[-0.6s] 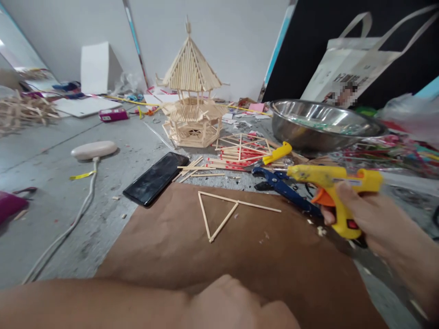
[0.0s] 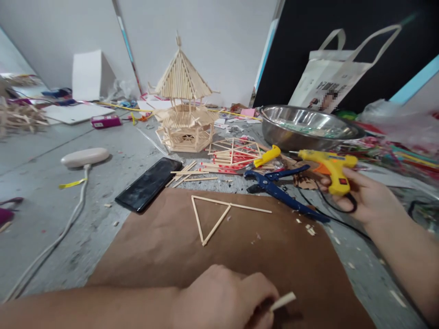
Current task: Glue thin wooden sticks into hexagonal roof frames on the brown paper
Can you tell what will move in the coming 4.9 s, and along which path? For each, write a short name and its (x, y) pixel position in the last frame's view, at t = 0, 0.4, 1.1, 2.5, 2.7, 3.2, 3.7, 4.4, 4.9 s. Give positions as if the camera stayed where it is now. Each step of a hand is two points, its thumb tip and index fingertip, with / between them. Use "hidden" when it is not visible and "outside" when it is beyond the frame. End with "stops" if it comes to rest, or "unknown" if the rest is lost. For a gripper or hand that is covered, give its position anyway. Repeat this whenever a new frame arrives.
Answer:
yellow hot glue gun: (332, 167) (319, 174) (322, 178) stops
thin wooden stick: (280, 303) (274, 296) (254, 267) (229, 250) stops
left hand: (264, 318)/(274, 312) (269, 314)/(275, 302) (254, 271)/(254, 272) (211, 191)/(210, 188) (211, 191)/(210, 188) (212, 192)/(211, 191) stops
right hand: (339, 172)/(328, 173) (322, 178)/(326, 178) (261, 266)/(256, 268) (248, 255)/(242, 259) (249, 255)/(243, 259) (248, 253)/(241, 256) (247, 252)/(241, 255) (257, 255)/(247, 245) (257, 252)/(254, 256)

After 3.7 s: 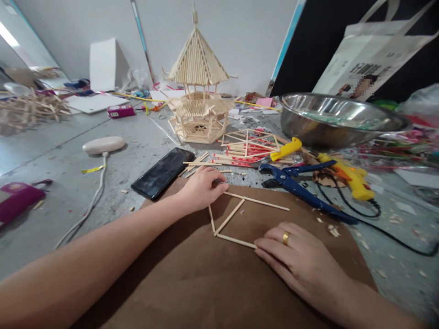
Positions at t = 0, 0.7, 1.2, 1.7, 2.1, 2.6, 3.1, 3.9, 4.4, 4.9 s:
yellow hot glue gun: (350, 175) (350, 175) (350, 175) (350, 175) (350, 175) (350, 175) (350, 175) (350, 175) (353, 173) (384, 161)
thin wooden stick: hidden hidden hidden hidden hidden hidden (275, 209) (263, 223) (284, 242) (273, 231)
left hand: (226, 185)/(225, 184) (226, 185)/(225, 184) (226, 185)/(226, 184) (224, 181)/(225, 182) (211, 175)/(218, 168) (208, 173)/(214, 160) (214, 172)/(221, 165) (284, 251)/(280, 250) (290, 274)/(299, 249) (279, 252)/(283, 233)
right hand: (264, 248)/(256, 251) (273, 252)/(263, 241) (273, 249)/(270, 252) (285, 236)/(280, 234) (254, 176)/(251, 178) (230, 171)/(226, 173) (296, 224)/(278, 214) (291, 253)/(269, 235) (352, 180)/(360, 181) (363, 174)/(371, 179)

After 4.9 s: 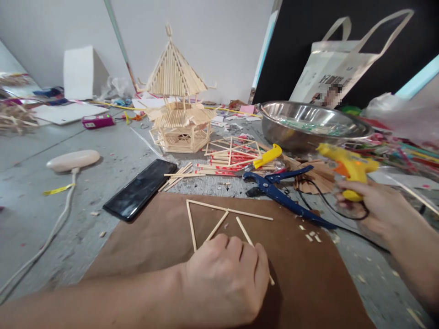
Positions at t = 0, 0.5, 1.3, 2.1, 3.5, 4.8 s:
yellow hot glue gun: (351, 166) (349, 183) (279, 220) (276, 220) (308, 226) (316, 225)
thin wooden stick: (254, 248) (270, 262) (265, 270) (264, 269) (236, 215) (238, 228)
left hand: (259, 272)/(263, 249) (279, 309)/(282, 274) (277, 307)/(281, 289) (279, 316)/(279, 288) (237, 226)/(247, 215) (244, 244)/(242, 238)
right hand: (335, 179)/(342, 184) (321, 198)/(316, 197) (274, 235)/(274, 242) (273, 237)/(272, 240) (323, 239)/(320, 263) (334, 238)/(324, 257)

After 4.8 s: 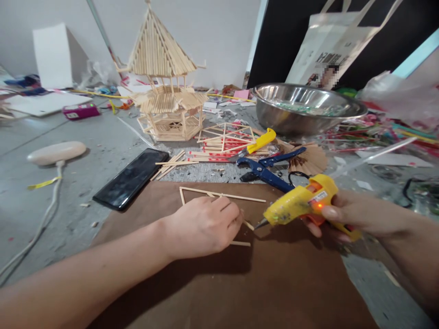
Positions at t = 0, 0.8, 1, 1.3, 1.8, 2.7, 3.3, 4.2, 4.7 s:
yellow hot glue gun: (306, 201) (316, 194) (314, 197) (314, 197) (310, 197) (321, 176) (327, 166) stops
thin wooden stick: (231, 210) (228, 202) (227, 202) (226, 201) (227, 200) (237, 211) (249, 230) (244, 213) (240, 218)
left hand: (236, 224)/(235, 220) (223, 203)/(223, 212) (227, 200)/(225, 211) (227, 201)/(223, 214) (225, 199)/(226, 209) (239, 221)/(240, 214) (245, 241)/(250, 230) (255, 267)/(257, 251) (246, 277)/(240, 262)
right hand: (323, 212)/(313, 231) (305, 217)/(298, 212) (304, 220)/(295, 216) (303, 220)/(291, 213) (300, 217)/(287, 207) unknown

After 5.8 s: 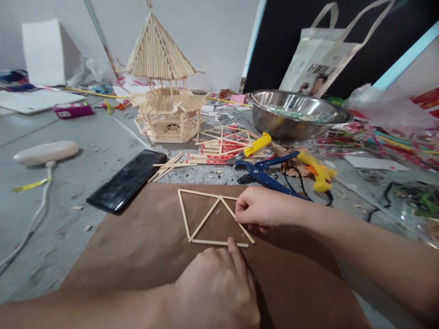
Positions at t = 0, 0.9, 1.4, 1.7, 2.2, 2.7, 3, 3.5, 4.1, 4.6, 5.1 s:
left hand: (246, 284)/(246, 260) (246, 274)/(242, 251) (247, 274)/(243, 248) (243, 275)/(242, 253) (246, 274)/(241, 252) (246, 274)/(242, 254) (244, 272)/(241, 256) (242, 275)/(244, 253) (246, 275)/(244, 255) (241, 274)/(243, 255) (205, 191)/(202, 197)
right hand: (241, 221)/(245, 228) (239, 217)/(245, 229) (234, 220)/(243, 228) (231, 216)/(240, 223) (231, 216)/(240, 223) (229, 215)/(239, 224) (230, 213)/(240, 224) (232, 212)/(239, 224) (232, 213)/(240, 223) (228, 214)/(241, 224) (257, 197)/(256, 200)

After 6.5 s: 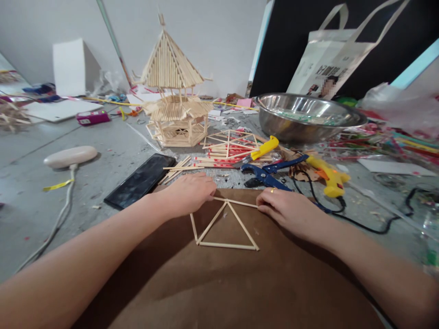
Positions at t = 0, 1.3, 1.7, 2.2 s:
left hand: (212, 195)/(207, 198) (209, 185)/(207, 189) (199, 173)/(198, 176) (191, 171)/(190, 170)
right hand: (261, 204)/(262, 210) (273, 201)/(269, 208) (273, 191)/(273, 199) (226, 168)/(225, 169)

